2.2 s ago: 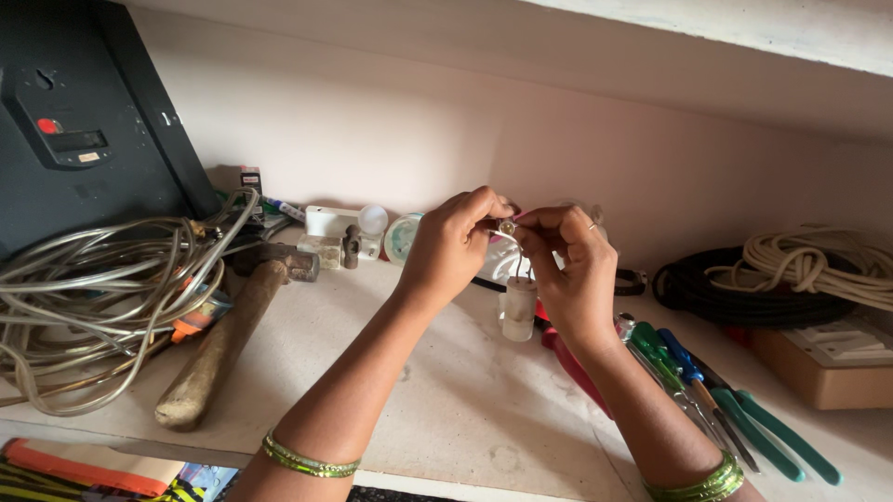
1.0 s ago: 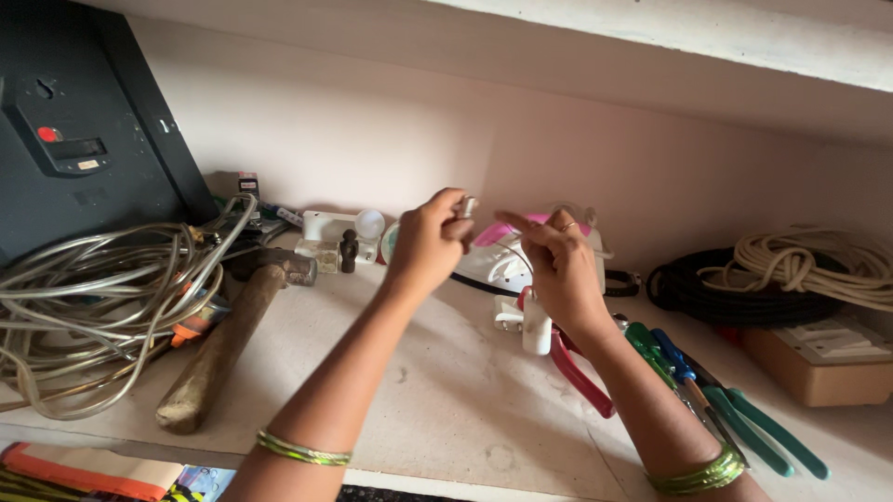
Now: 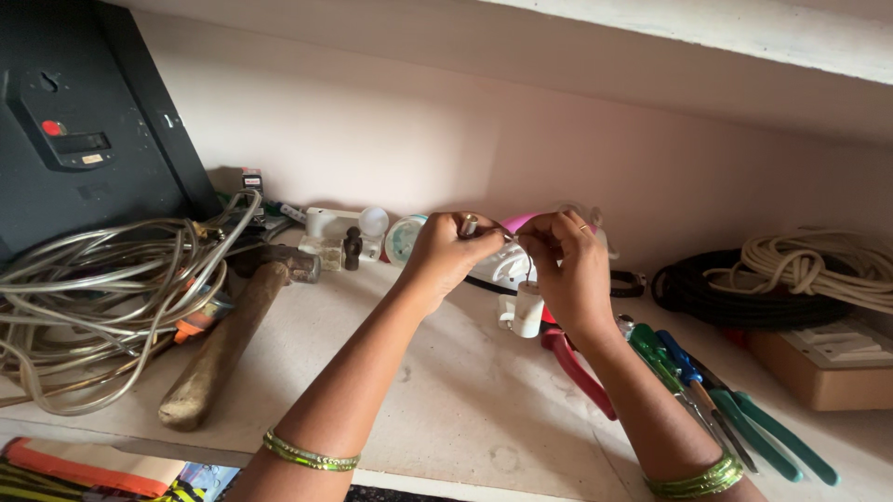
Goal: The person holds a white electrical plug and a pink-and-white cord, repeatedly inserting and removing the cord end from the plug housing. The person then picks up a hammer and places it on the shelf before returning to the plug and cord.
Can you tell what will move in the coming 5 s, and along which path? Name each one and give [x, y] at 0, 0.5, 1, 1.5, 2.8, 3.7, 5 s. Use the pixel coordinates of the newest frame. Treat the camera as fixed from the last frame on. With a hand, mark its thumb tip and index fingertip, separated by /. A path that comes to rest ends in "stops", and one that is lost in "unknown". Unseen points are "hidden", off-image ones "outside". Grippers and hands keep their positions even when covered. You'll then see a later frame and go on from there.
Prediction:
white cylindrical capacitor with wire leads: [527, 311] [530, 325] [527, 326] [539, 321] [537, 325] [544, 319] [504, 325]
small metal plug pin: [467, 227] [458, 221] [459, 220] [426, 208] [469, 226] [473, 224] [497, 222]
left hand: [502, 238]/[497, 243] [500, 231]/[497, 234] [500, 229]/[498, 229] [471, 209]/[467, 212] [507, 230]/[509, 235] [472, 240]/[481, 223] [493, 240]/[504, 210]
right hand: [525, 238]/[530, 231] [523, 237]/[521, 234] [523, 240]/[522, 238] [549, 246]/[546, 234] [521, 241]/[522, 241] [539, 232]/[533, 228] [515, 240]/[518, 235]

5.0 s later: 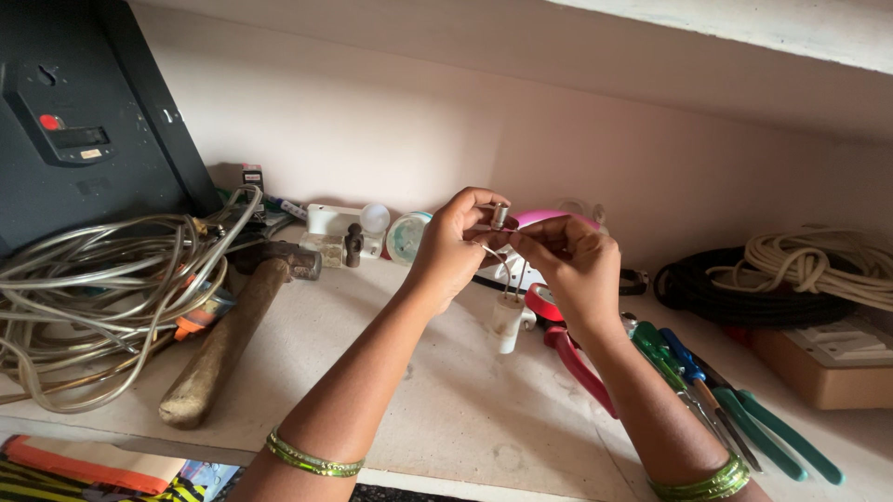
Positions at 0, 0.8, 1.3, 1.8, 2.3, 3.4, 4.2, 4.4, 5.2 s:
small metal plug pin: [500, 219] [499, 220] [502, 222] [506, 224] [524, 223] [529, 222] [527, 221] stops
left hand: [495, 238]/[506, 207] [505, 234]/[511, 209] [498, 238]/[514, 210] [490, 248]/[515, 214] [529, 236]/[520, 207] [534, 235]/[519, 213] [532, 234]/[519, 213] [532, 234]/[518, 213] [524, 229]/[513, 207]
right hand: [518, 237]/[521, 232] [516, 241]/[518, 232] [518, 240]/[519, 232] [518, 238]/[521, 230] [534, 230]/[531, 224] [538, 228]/[538, 225] [540, 228]/[556, 218] [542, 227]/[570, 219] [535, 229]/[558, 207]

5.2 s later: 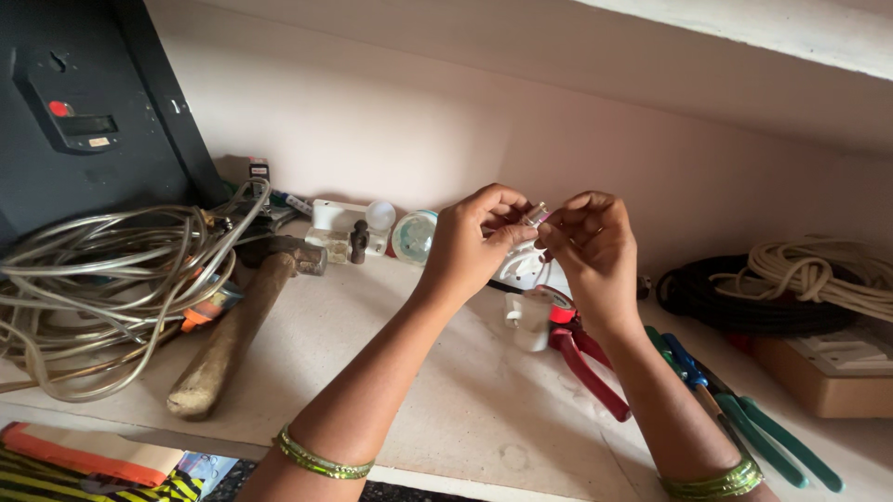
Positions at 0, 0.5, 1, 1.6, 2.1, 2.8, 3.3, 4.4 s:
white cylindrical capacitor with wire leads: [533, 322] [547, 318] [561, 310] [563, 313] [558, 313] [564, 310] [553, 312] [559, 317]
small metal plug pin: [533, 219] [533, 219] [556, 228] stops
left hand: [535, 229]/[525, 207] [535, 231]/[526, 205] [558, 236]/[550, 216] [558, 236]/[539, 229] [557, 237]/[536, 230] [552, 236]/[534, 227] [556, 235]/[539, 222] [557, 240]/[535, 232]
right hand: [547, 230]/[570, 208] [552, 230]/[582, 204] [576, 225]/[605, 205] [571, 226]/[605, 211] [569, 226]/[602, 210] [569, 227]/[602, 212] [568, 227]/[604, 213] [571, 226]/[610, 216]

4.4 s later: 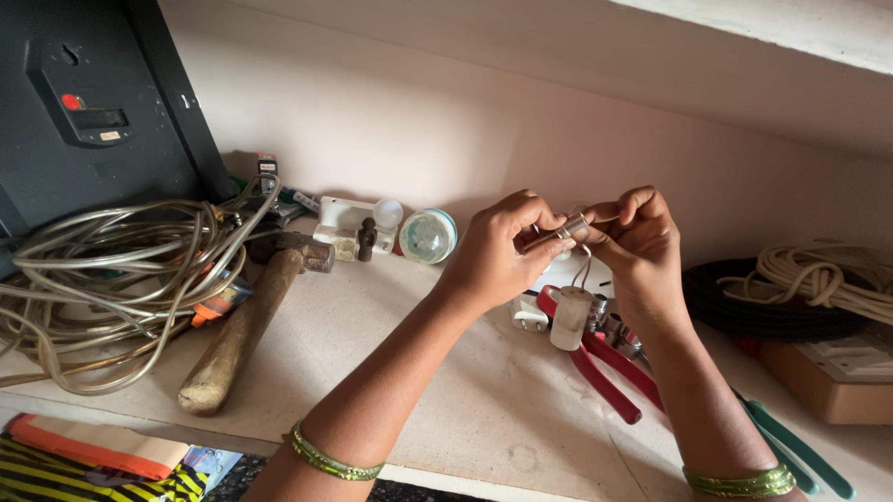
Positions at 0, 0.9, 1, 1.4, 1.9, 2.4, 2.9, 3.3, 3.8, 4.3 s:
white cylindrical capacitor with wire leads: [571, 319] [563, 330] [562, 329] [560, 331] [540, 315] [564, 325] [541, 325] [566, 312] [565, 326] [550, 322]
small metal plug pin: [564, 233] [557, 234] [556, 234] [548, 227] [540, 215] [541, 229] [542, 219] [550, 220] [546, 233] [551, 227]
left hand: [570, 242]/[548, 233] [565, 245]/[544, 242] [561, 245]/[541, 240] [555, 239]/[535, 230] [545, 228]/[526, 217] [547, 241]/[524, 235] [546, 232]/[526, 219] [551, 237]/[531, 230] [550, 249]/[525, 242] [555, 242]/[533, 238]
right hand: [584, 227]/[624, 218] [579, 235]/[618, 232] [578, 235]/[616, 238] [574, 233]/[595, 231] [561, 230]/[552, 227] [562, 238]/[561, 232] [564, 229]/[554, 232] [566, 227]/[562, 228] [560, 242]/[556, 237] [565, 236]/[553, 229]

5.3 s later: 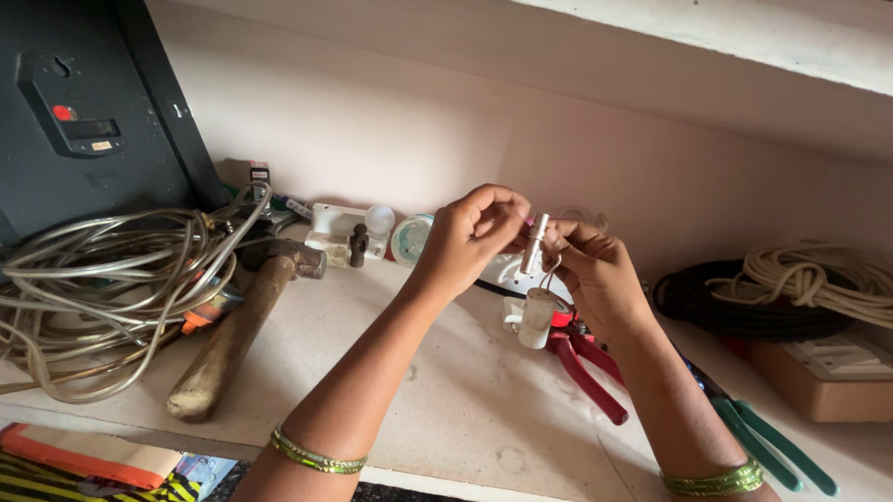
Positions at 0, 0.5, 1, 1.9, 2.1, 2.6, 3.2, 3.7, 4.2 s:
white cylindrical capacitor with wire leads: [536, 319] [538, 320] [535, 318] [544, 306] [556, 308] [559, 323] [533, 310] stops
small metal plug pin: [533, 244] [529, 243] [536, 233] [528, 216] [533, 221] [530, 233] [539, 223] [545, 227] [536, 242]
left hand: [520, 216]/[520, 213] [527, 227]/[522, 223] [528, 231]/[520, 217] [528, 225]/[524, 220] [533, 232]/[527, 226] [528, 241]/[522, 238] [542, 236]/[521, 230] [557, 240]/[528, 234] [533, 228]/[530, 219]

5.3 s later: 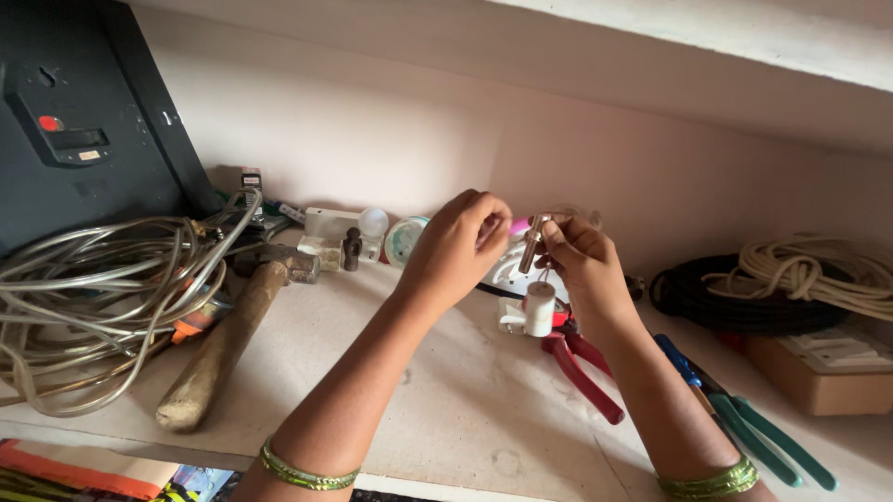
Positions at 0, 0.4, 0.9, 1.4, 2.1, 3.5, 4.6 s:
small metal plug pin: [530, 244] [524, 246] [523, 248] [516, 257] [519, 245] [516, 251] [517, 253]
right hand: [548, 223]/[534, 227] [543, 223]/[526, 227] [536, 226]/[525, 226] [528, 235]/[521, 233] stops

